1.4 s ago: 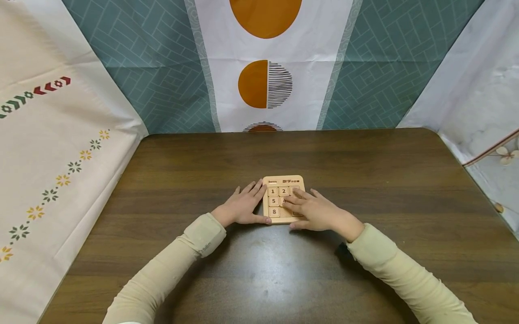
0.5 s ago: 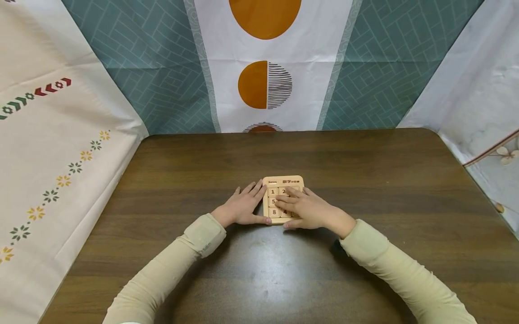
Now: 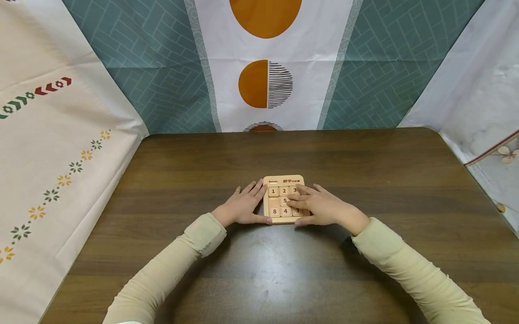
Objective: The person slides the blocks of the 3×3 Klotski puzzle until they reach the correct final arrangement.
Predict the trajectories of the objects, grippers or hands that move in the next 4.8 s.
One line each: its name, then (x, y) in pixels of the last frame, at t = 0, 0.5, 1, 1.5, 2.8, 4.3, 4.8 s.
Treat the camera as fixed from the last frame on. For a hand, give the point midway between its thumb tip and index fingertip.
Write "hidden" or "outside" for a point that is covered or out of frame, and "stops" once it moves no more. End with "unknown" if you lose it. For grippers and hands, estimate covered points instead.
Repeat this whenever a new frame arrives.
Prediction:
wooden number 4 tile: (286, 212) (286, 212) (285, 212) (278, 212) stops
wooden number 5 tile: (285, 201) (285, 201) (285, 201) (285, 201) (285, 201) (295, 201) (296, 201)
wooden number 7 tile: (298, 212) hidden hidden hidden (286, 212) stops
wooden number 8 tile: (275, 212) (274, 206) (274, 201) stops
right hand: (288, 214) (276, 221) (282, 221) (281, 228) (285, 228) (293, 214) (289, 225)

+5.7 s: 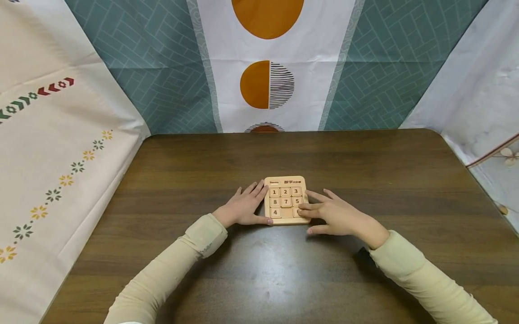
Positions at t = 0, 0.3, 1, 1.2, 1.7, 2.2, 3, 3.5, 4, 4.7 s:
wooden number 4 tile: (276, 212) (276, 212) (276, 212) (276, 212) (276, 212) (276, 212) (276, 212) (276, 213) (275, 204) (275, 202)
wooden number 5 tile: (297, 202) (297, 202) (297, 204) (298, 211) stops
wooden number 6 tile: (298, 212) (291, 212) (287, 212) (287, 212) (287, 212) (287, 212) (287, 212) hidden hidden (287, 212)
wooden number 8 tile: (275, 202) (275, 202) (275, 202) (275, 202) (275, 202) (275, 202) (282, 202) (286, 201) stops
right hand: (299, 223) (294, 226) (298, 217) (299, 222) (295, 218) (295, 215) (281, 215) (281, 224) (278, 219) (289, 221)

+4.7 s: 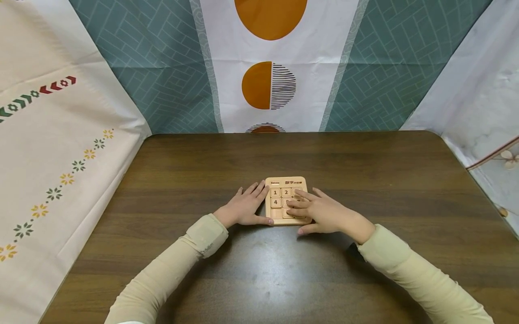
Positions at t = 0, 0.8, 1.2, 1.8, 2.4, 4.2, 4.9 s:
wooden number 6 tile: (288, 212) (280, 213) stops
wooden number 7 tile: hidden hidden hidden (298, 202) (298, 202) (287, 202) (287, 202)
wooden number 8 tile: (287, 202) hidden hidden (288, 211) (288, 213) (290, 213) hidden
right hand: (290, 222) (282, 225) (280, 221) (290, 229) (299, 215) (291, 227) (286, 229)

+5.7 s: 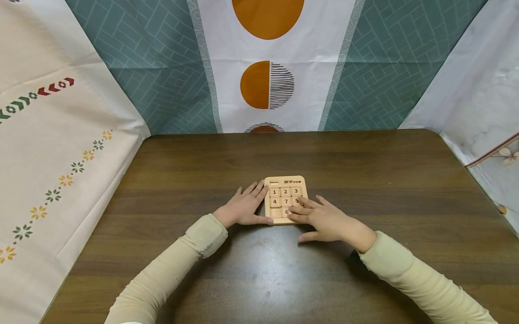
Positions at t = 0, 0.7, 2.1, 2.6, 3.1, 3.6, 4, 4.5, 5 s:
wooden number 5 tile: (297, 201) hidden (292, 202) (286, 202) stops
wooden number 6 tile: (287, 212) (276, 212) stops
wooden number 7 tile: (286, 202) (286, 204) (288, 212) (288, 212) (288, 212) (288, 212) (288, 213) (299, 212) hidden
wooden number 8 tile: hidden hidden hidden hidden (299, 212) (297, 202) stops
right hand: (290, 229) (285, 218) (284, 215) (279, 215) (299, 223) (297, 214) (289, 227) (299, 227) (278, 230)

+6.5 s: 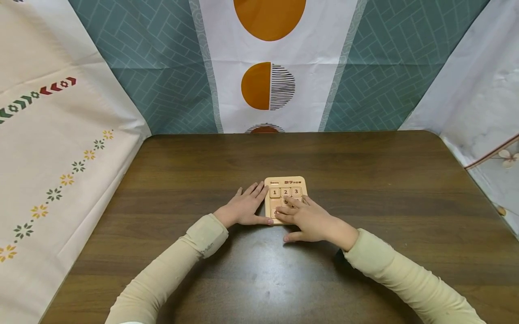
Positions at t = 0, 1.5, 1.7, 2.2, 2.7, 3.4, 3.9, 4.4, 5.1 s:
wooden number 6 tile: hidden (286, 207) (286, 203) (286, 202) (286, 202) (286, 202) (288, 203) (297, 202) hidden
wooden number 8 tile: (297, 201) (297, 201) (297, 201) (297, 201) (297, 203) (299, 212) (299, 212) (299, 213) hidden
right hand: (276, 227) (284, 221) (284, 217) (295, 226) (291, 221) (299, 227) (287, 217) (296, 217) (276, 218)

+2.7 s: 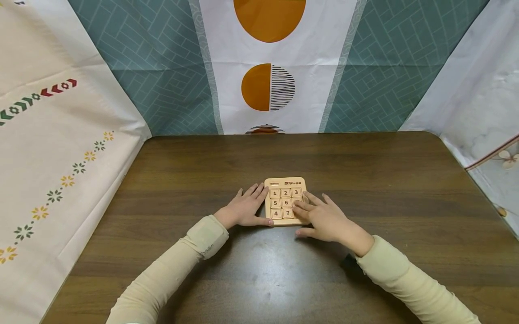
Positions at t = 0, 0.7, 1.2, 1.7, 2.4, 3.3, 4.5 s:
wooden number 5 tile: (275, 203) (275, 203) (275, 203) (275, 203) (278, 204) (287, 204) (287, 204)
wooden number 6 tile: (286, 202) (286, 202) (288, 204) (298, 203) hidden (298, 203) (298, 203)
right hand: (292, 222) (299, 228) (288, 218) (296, 218) (276, 219) unknown

